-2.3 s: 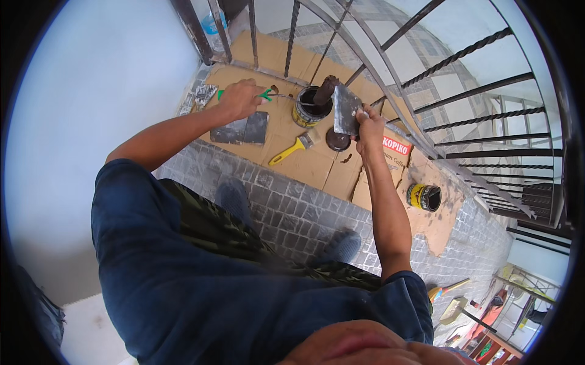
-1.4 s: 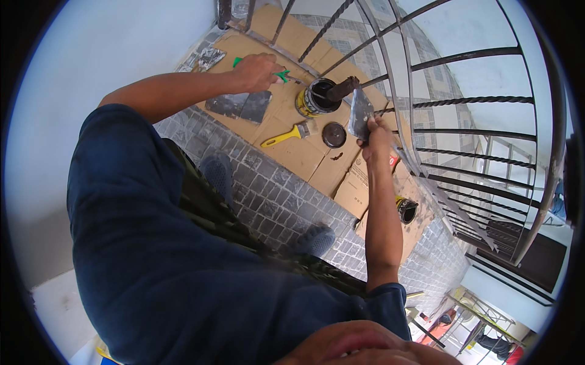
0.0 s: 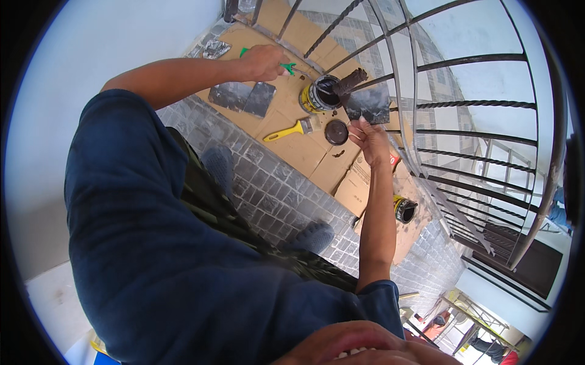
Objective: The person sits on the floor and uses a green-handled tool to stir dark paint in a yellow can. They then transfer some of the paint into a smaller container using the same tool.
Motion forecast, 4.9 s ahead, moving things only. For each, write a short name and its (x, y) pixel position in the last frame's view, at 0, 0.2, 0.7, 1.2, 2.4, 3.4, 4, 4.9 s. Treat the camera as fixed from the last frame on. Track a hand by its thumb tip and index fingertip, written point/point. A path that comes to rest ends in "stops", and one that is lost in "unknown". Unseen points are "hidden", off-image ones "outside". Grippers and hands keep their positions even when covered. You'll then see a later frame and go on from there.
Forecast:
metal putty scraper: (367, 104) (353, 109) (360, 101) (350, 105) (359, 102) (362, 97) (343, 99) (345, 98)
left hand: (283, 73)/(285, 65) (282, 72)/(283, 64) (282, 71)/(282, 63) (283, 72)/(284, 64) (272, 68)/(275, 62) (275, 67)/(278, 60) stops
right hand: (365, 117)/(358, 120) (355, 122)/(357, 128) (357, 114)/(358, 107) (346, 121)/(345, 118) (351, 118)/(348, 116) (356, 113)/(353, 111) (340, 114)/(339, 105) (343, 112)/(344, 103)

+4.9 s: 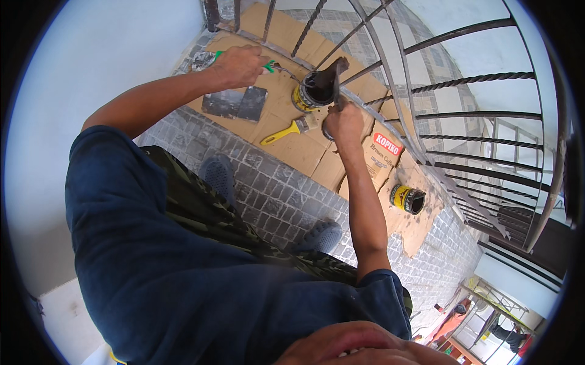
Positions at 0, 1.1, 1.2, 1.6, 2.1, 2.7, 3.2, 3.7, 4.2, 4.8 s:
metal putty scraper: (336, 92) (349, 89) (346, 90) (339, 95) (336, 98) (354, 86) (339, 94) (346, 94) (352, 87) (340, 96)
right hand: (336, 107)/(336, 97) (348, 105)/(349, 96) (341, 104)/(342, 93) (335, 109)/(333, 99) (336, 114)/(335, 105) (352, 104)/(352, 101) (341, 111)/(338, 104) (346, 109)/(347, 108) (349, 102)/(351, 94) (341, 111)/(339, 101)

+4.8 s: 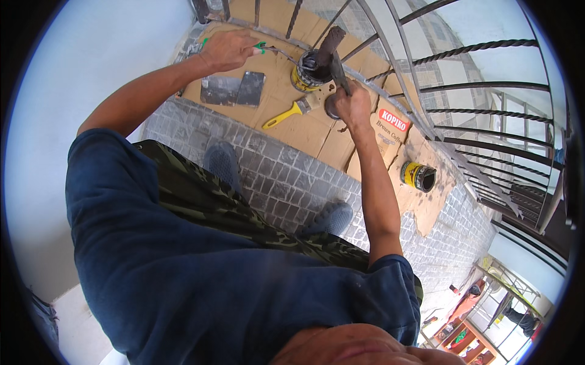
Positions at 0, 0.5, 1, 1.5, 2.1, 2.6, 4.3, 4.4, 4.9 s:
metal putty scraper: (339, 73) (354, 61) (343, 70) (337, 77) (362, 62) (340, 71) (344, 67) (344, 66) (333, 72)
right hand: (341, 88)/(339, 78) (355, 76)/(355, 63) (340, 85)/(340, 73) (337, 90)/(337, 76) (357, 79)/(356, 78) (343, 86)/(343, 71) (343, 87)/(341, 80) (343, 85)/(343, 77) (333, 88)/(333, 77)

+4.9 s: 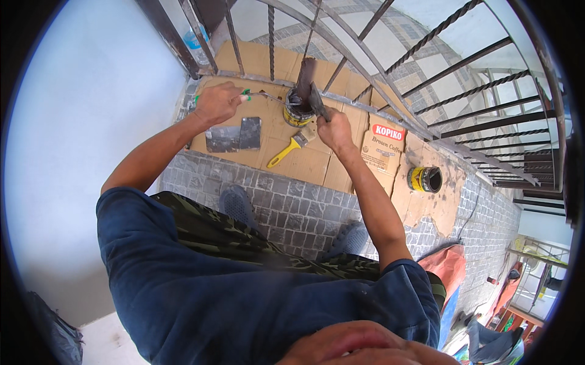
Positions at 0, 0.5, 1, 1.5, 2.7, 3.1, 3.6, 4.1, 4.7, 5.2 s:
green-handled paint roller: (261, 93) (258, 87) (262, 91) (262, 86) (263, 82) (267, 91) (267, 84) (264, 86) (265, 81) (267, 97)
metal putty scraper: (318, 102) (322, 98) (324, 103) (322, 102) (324, 100) (330, 85) (319, 102) (331, 83) (322, 100) (325, 97)
left hand: (245, 99)/(241, 95) (241, 91)/(240, 85) (244, 94)/(240, 89) (244, 89)/(240, 84) (246, 88)/(242, 82) (249, 94)/(242, 90) (247, 88)/(241, 85) (246, 89)/(241, 84) (248, 84)/(241, 80) (250, 101)/(246, 98)
right hand: (321, 117)/(319, 107) (326, 114)/(323, 103) (327, 114)/(324, 101) (326, 117)/(323, 106) (328, 115)/(327, 112) (333, 102)/(332, 93) (322, 119)/(320, 106) (333, 101)/(333, 91) (325, 114)/(323, 105) (328, 109)/(325, 97)

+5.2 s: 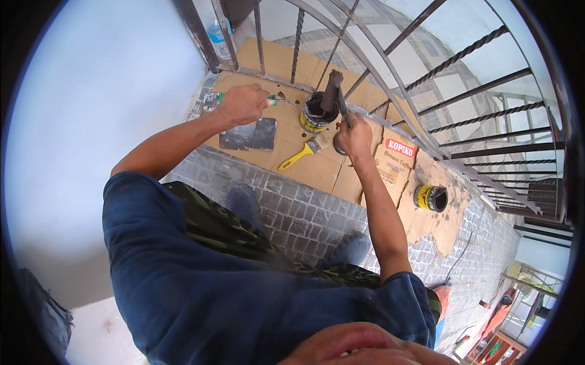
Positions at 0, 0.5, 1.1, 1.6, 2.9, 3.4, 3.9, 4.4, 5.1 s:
metal putty scraper: (344, 107) (343, 110) (340, 110) (344, 110) (343, 98) (338, 101) (341, 94) (344, 95) (345, 96)
right hand: (345, 119)/(343, 107) (345, 124)/(343, 114) (342, 124)/(340, 113) (344, 123)/(342, 119) (345, 105)/(349, 113) (344, 106)/(346, 113) (346, 109)/(349, 113) (348, 109)/(351, 115) (353, 115)/(357, 119)

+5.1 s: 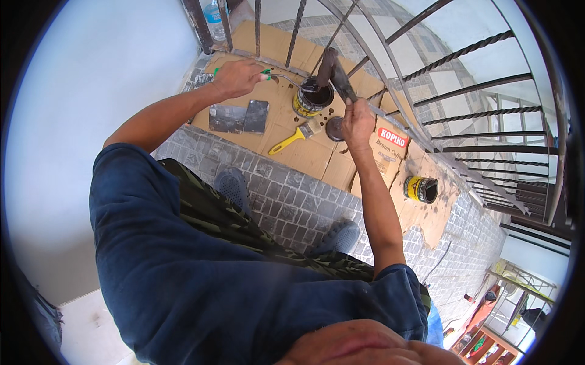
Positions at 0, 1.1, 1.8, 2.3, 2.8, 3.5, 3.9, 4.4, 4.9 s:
right hand: (349, 102)/(352, 106) (344, 109)/(348, 114) (344, 108)/(347, 115) (343, 106)/(345, 114) (345, 105)/(347, 111) stops

